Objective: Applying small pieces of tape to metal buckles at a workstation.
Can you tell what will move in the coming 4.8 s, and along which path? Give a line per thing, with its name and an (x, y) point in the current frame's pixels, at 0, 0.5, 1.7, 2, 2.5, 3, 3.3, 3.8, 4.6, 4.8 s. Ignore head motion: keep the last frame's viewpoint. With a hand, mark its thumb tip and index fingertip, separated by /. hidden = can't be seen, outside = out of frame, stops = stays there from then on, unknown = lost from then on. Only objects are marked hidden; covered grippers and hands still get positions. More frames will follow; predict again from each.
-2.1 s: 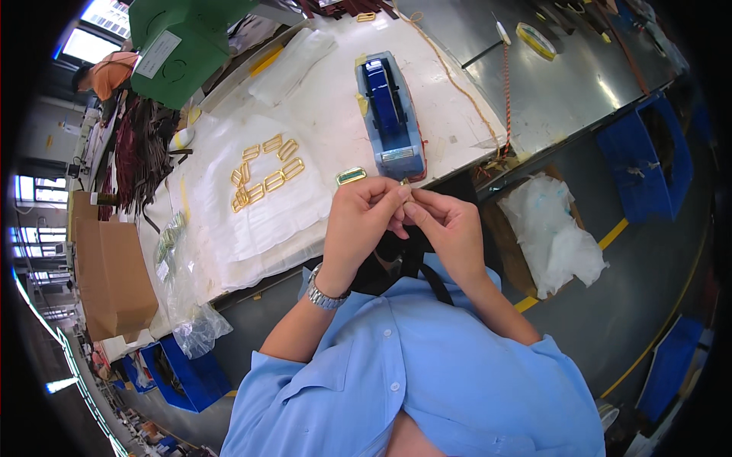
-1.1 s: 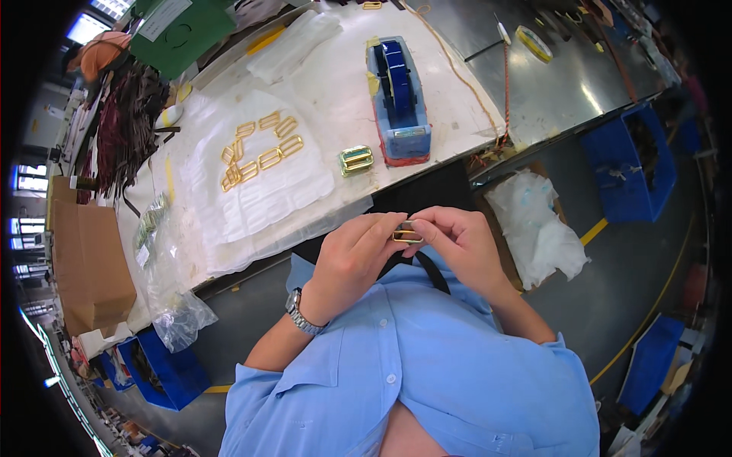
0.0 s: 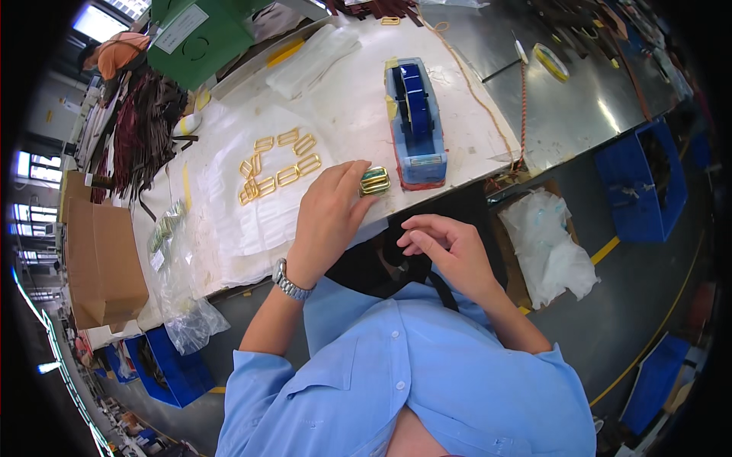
gold metal slider buckle: (309, 165) (309, 165) (309, 165) (311, 162) (270, 161) (417, 271) (421, 262) (424, 260) (429, 254) (429, 255)
left hand: (372, 197)/(367, 162) (410, 140)/(419, 115) (272, 178)/(269, 172) (308, 173)/(307, 167) (293, 162)/(291, 156) (409, 276)/(414, 274) (414, 265)/(417, 268) (417, 259)/(421, 260) (425, 252)/(431, 260) (424, 252)/(430, 262)
right hand: (414, 234)/(404, 228) (428, 146)/(429, 150) (434, 264)/(428, 263) (434, 267)/(425, 265) (433, 266)/(426, 266) (430, 273)/(423, 269) (427, 276)/(416, 266) (436, 263)/(415, 266) (437, 277)/(417, 279) (430, 282)/(416, 280)

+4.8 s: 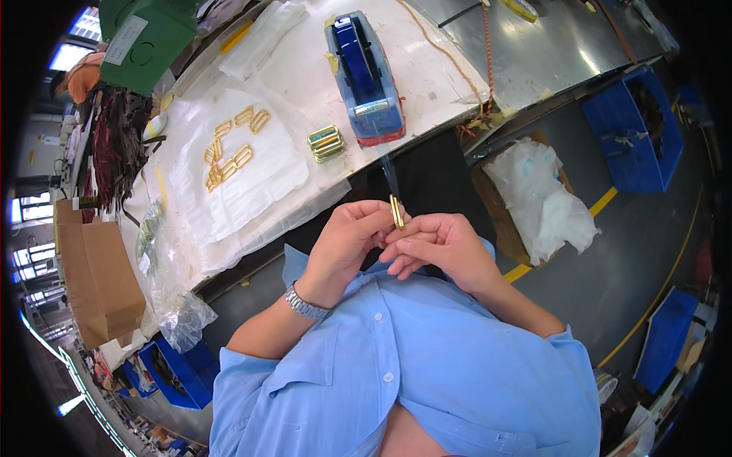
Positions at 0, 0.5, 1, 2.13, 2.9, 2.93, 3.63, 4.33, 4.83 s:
gold metal slider buckle: (397, 213) (398, 211) (400, 193) (383, 167) (379, 152) (380, 150) (384, 177) (389, 204) (391, 210)
strip of clear blue tape: (390, 176) (390, 173) (394, 168) (382, 153) (381, 145) (381, 144) (382, 171) (384, 197) (388, 200)
left hand: (394, 211)/(403, 221) (393, 207)/(402, 218) (391, 213)/(393, 215) (382, 158)/(378, 178) (373, 174)/(373, 162) (377, 182)/(377, 160) (388, 155)/(386, 146) (372, 208)/(386, 207) (376, 212)/(383, 202)
right hand: (401, 242)/(388, 242) (397, 233)/(398, 178) (394, 212)/(396, 181) (389, 194)/(390, 146) (377, 167)/(378, 139) (379, 162)/(379, 139) (387, 133)/(380, 139) (386, 226)/(386, 182) (404, 206)/(394, 202)

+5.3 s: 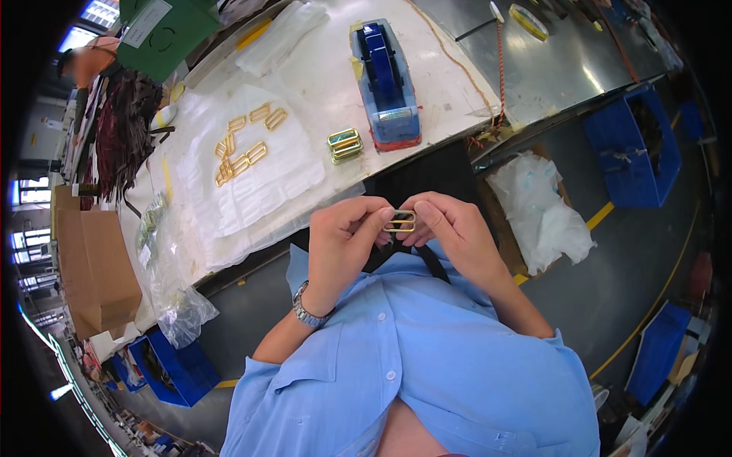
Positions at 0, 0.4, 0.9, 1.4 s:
gold metal slider buckle: (399, 222) (399, 217) (345, 139) (350, 138)
strip of clear blue tape: (401, 213) (376, 178) (343, 134) (350, 134)
left hand: (387, 211)/(390, 212) (389, 229)/(394, 195) (340, 152)/(338, 128) (354, 148)/(342, 135)
right hand: (414, 208)/(406, 215) (407, 204)/(399, 218) (395, 190)/(382, 193) (360, 172)/(337, 190)

